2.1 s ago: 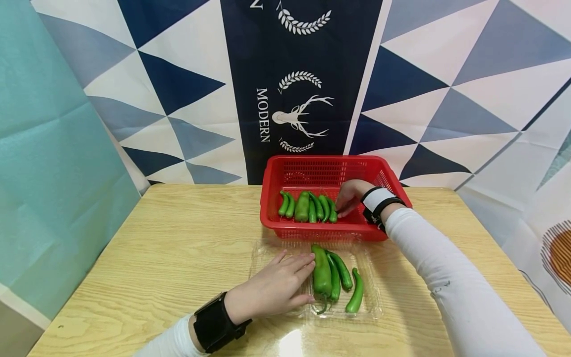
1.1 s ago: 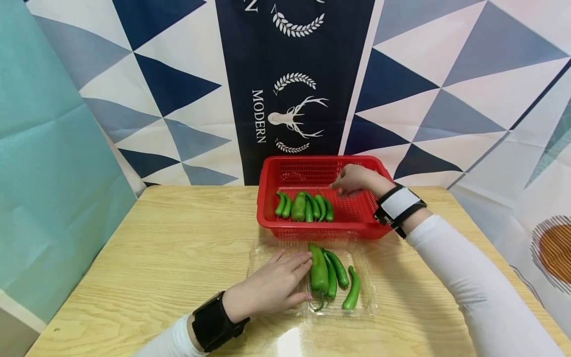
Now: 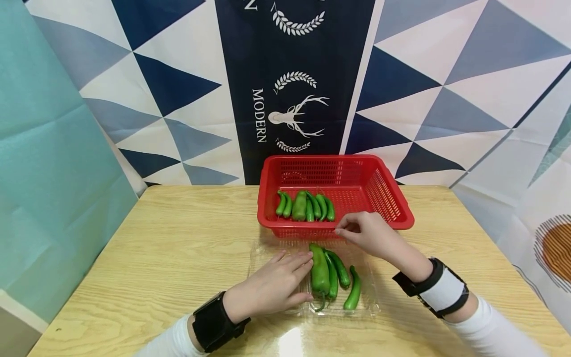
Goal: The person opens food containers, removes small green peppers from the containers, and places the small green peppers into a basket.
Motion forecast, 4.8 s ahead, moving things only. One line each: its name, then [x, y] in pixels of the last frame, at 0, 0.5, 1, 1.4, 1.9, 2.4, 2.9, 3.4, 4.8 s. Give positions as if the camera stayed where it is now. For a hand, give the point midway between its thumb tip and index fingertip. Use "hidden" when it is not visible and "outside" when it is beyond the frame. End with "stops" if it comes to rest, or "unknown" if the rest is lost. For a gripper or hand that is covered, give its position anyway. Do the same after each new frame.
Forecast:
slender curved green pepper: [340, 267] [340, 267] [340, 267] [340, 269] [340, 269] [340, 269] [344, 259] [347, 254] [341, 217]
right hand: [347, 234] [350, 249] [348, 259] [348, 265] [347, 267] [347, 264] [351, 256] [356, 252] [352, 216]

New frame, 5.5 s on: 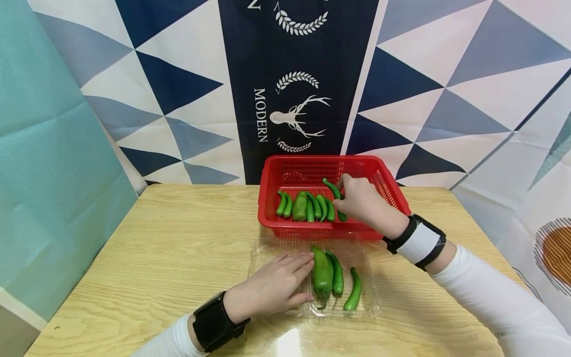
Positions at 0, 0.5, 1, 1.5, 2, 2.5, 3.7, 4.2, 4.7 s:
slender curved green pepper: [338, 196] [337, 190] [336, 187] [335, 186] [335, 189] [340, 194] [337, 207] stops

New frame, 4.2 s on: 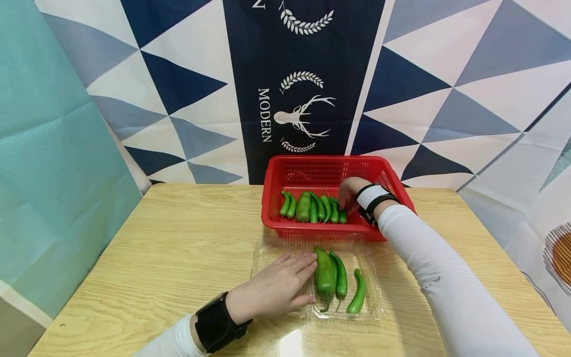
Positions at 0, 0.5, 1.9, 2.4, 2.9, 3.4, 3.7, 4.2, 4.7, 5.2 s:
right hand: [351, 208] [354, 199] [354, 220] [355, 243] [354, 258] [352, 264] [349, 267] [349, 270] [349, 267] [350, 261]

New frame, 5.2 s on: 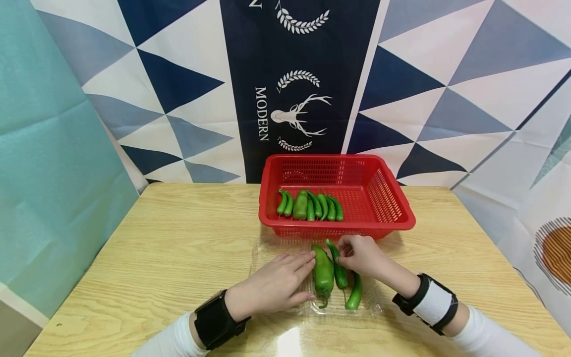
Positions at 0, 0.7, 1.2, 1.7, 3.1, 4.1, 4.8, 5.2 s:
slender dark green pepper: [339, 265] [338, 244] [339, 223] [340, 205] [336, 186] [342, 195] [348, 204] [346, 206]
right hand: [346, 257] [346, 237] [347, 217] [348, 198] [344, 184] [353, 193] [358, 198] [355, 203]

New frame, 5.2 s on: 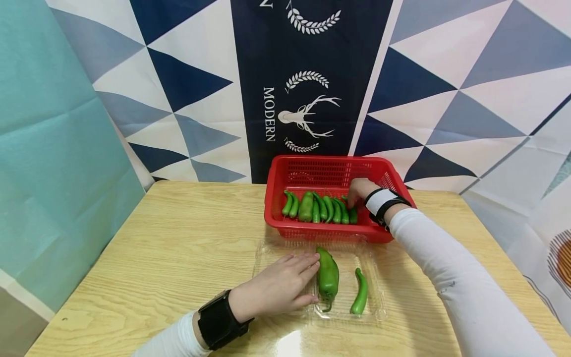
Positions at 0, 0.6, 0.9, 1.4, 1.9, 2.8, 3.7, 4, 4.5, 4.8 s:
right hand: [361, 206] [361, 205] [359, 203] [359, 193] [360, 190] [355, 210] [345, 261] [340, 268] [337, 270] [334, 271]

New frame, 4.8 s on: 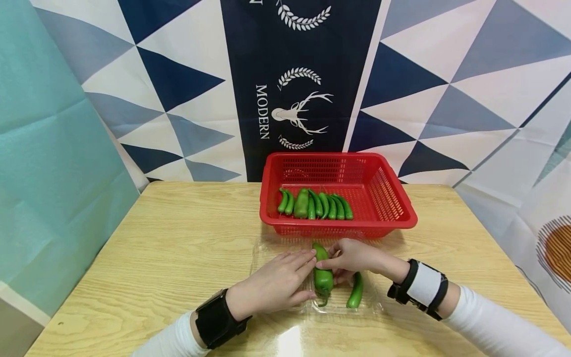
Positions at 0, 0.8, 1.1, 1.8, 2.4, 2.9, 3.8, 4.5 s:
large plump green pepper: [323, 270] [325, 269] [325, 267] [326, 267] [330, 266] [334, 266] [338, 248] [342, 214]
right hand: [330, 266] [330, 265] [333, 262] [333, 259] [338, 257] [342, 256] [344, 237] [350, 206]

